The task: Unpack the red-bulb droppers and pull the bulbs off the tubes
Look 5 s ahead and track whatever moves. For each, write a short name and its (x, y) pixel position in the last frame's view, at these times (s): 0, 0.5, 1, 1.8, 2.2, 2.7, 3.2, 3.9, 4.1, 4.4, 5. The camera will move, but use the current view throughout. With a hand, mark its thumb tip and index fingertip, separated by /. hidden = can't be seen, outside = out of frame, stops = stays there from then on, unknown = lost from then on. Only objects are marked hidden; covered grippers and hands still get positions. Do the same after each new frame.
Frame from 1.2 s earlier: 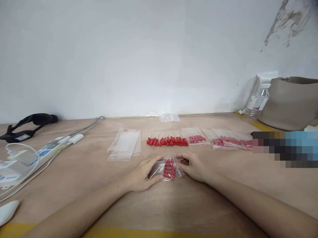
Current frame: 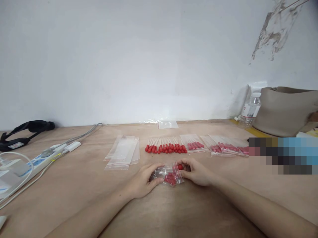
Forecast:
small bunch of red-bulb droppers: (174, 168) (193, 142) (181, 146) (182, 146) (182, 146) (182, 146) (182, 146) hidden hidden hidden hidden
small bunch of red-bulb droppers: (167, 178) (167, 177) (167, 176) (167, 171) (169, 170) (179, 165) (192, 131) (158, 143) (159, 144) (159, 144) hidden
left hand: (163, 179)/(166, 165) (163, 179)/(165, 166) (162, 179)/(165, 166) (161, 174)/(164, 161) (161, 174)/(165, 161) (162, 177)/(166, 162) (163, 187)/(169, 170) (163, 187)/(170, 170) (163, 187)/(170, 170) (163, 184)/(168, 170) (158, 142)/(158, 140)
right hand: (177, 174)/(175, 168) (200, 137)/(201, 136) (184, 148)/(180, 146) (174, 175)/(173, 170) (176, 177)/(175, 171) (183, 166)/(182, 162) (194, 127)/(195, 127) (156, 152)/(155, 144) (167, 152)/(166, 148) (181, 169)/(179, 164) (178, 177)/(177, 172)

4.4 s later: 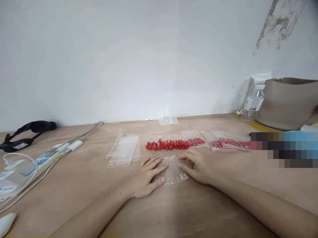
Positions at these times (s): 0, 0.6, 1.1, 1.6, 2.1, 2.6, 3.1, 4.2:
clear zip bag: (170, 171) (163, 174) (165, 174) (157, 177) (125, 150) stops
clear zip bag: (194, 139) (194, 139) (194, 139) (194, 139) (194, 139) (194, 137) (196, 126) (171, 174)
small bunch of red-bulb droppers: hidden hidden hidden hidden hidden hidden (200, 126) (170, 170)
small bunch of red-bulb droppers: hidden hidden hidden hidden hidden hidden (196, 130) (173, 180)
left hand: (163, 180)/(168, 166) (158, 139)/(158, 138) (162, 160)/(163, 160) (153, 162)/(151, 157) (125, 145)/(123, 142) (160, 149)/(160, 144) (159, 150)/(158, 142) (172, 178)/(178, 165)
right hand: (181, 165)/(179, 161) (178, 173)/(178, 169) (179, 175)/(176, 167) (194, 146)/(192, 143) (207, 144)/(204, 141) (197, 139)/(205, 143) (204, 126)/(206, 126) (178, 175)/(181, 162)

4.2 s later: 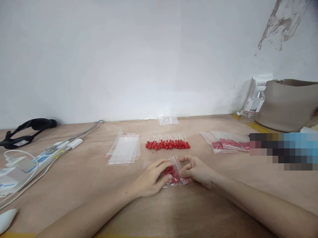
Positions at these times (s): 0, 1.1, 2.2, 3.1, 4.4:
clear zip bag: (171, 174) (165, 180) (164, 179) (164, 172) (169, 169)
small bunch of red-bulb droppers: (170, 170) (170, 175) (169, 173) (167, 167) (172, 164)
small bunch of red-bulb droppers: (172, 179) (169, 182) (167, 180) (167, 175) (172, 172)
left hand: (171, 177)/(178, 165) (177, 169)/(179, 171) (174, 166)/(177, 168) (168, 159)/(175, 160) (166, 174)/(168, 161)
right hand: (177, 174)/(180, 162) (177, 173)/(182, 164) (180, 174)/(178, 172) (185, 169)/(181, 170) (176, 167)/(179, 161)

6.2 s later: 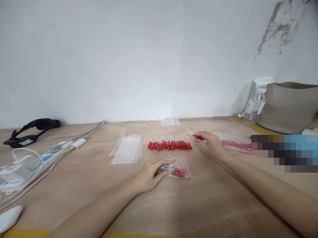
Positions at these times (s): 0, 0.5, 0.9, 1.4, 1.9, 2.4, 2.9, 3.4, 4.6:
clear zip bag: (174, 168) (174, 167) (174, 168) (173, 166) (170, 165) (170, 166) (171, 165) (169, 166) (152, 164)
small bunch of red-bulb droppers: (194, 136) (189, 141) (190, 141) (190, 142) (190, 142) (190, 142) hidden hidden hidden
small bunch of red-bulb droppers: (174, 172) (174, 171) (174, 171) (173, 170) (171, 167) (178, 164) (196, 143) (192, 138) (192, 141)
left hand: (167, 172)/(170, 164) (167, 172)/(170, 163) (167, 173)/(170, 163) (166, 173)/(170, 162) (166, 168)/(169, 163) (167, 176)/(170, 161) (166, 176)/(169, 163) (172, 188)/(181, 172) (150, 158)/(151, 152)
right hand: (197, 139)/(194, 136) (191, 144)/(187, 141) (190, 147)/(188, 140) (187, 163)/(187, 161) (179, 172)/(177, 168) (182, 167)/(181, 167) (205, 137)/(206, 135) (195, 139)/(195, 139) (234, 148)/(232, 148)

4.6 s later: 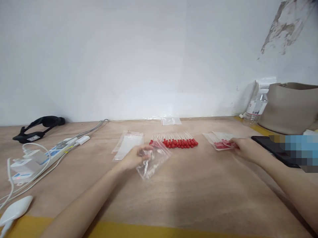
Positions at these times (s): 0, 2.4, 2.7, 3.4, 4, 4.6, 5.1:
clear zip bag: (153, 161) (128, 146) stops
clear zip bag: (229, 139) (232, 135) (216, 144) (167, 171) (170, 175) (170, 175) (163, 172)
small bunch of red-bulb droppers: hidden (230, 129) (211, 139) (168, 163) hidden hidden hidden
small bunch of red-bulb droppers: hidden (234, 139) (214, 150) (167, 175) (168, 176) (169, 176) (165, 173)
left hand: (151, 155)/(152, 149) (156, 157)/(159, 153) (154, 153)/(158, 148) (166, 167)/(170, 159) (177, 161)/(184, 162) (178, 165)/(179, 167) (175, 162)/(176, 163)
right hand: (234, 148)/(232, 148) (239, 128)/(241, 130) unknown

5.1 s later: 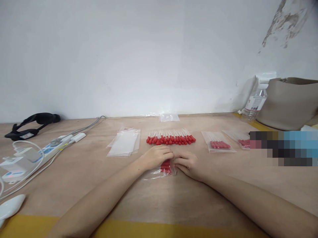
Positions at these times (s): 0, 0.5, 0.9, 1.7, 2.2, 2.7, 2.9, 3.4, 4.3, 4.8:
clear zip bag: (159, 169) (157, 167) (158, 164) (165, 163) stops
small bunch of red-bulb droppers: hidden hidden (163, 159) (165, 159) (165, 159) (166, 159) (174, 152) (190, 127) (188, 136) (188, 136)
small bunch of red-bulb droppers: (162, 170) (161, 168) (162, 167) (165, 167) (165, 167) (165, 166) (164, 164) stops
left hand: (172, 158)/(173, 160) (169, 157)/(170, 159) (164, 149)/(170, 152) (161, 168)/(164, 152) (162, 168)/(164, 154) (161, 167)/(164, 155) (160, 167)/(163, 151) (160, 167)/(163, 153) (161, 167)/(165, 154) (162, 166)/(166, 153)
right hand: (177, 164)/(173, 167) (176, 162)/(177, 166) (177, 166)/(177, 165) (181, 164)/(181, 160) (173, 166)/(172, 159) (171, 157)/(168, 156) (182, 147)/(179, 146) (194, 129)/(191, 127) (173, 161)/(171, 162) (169, 167)/(172, 161)

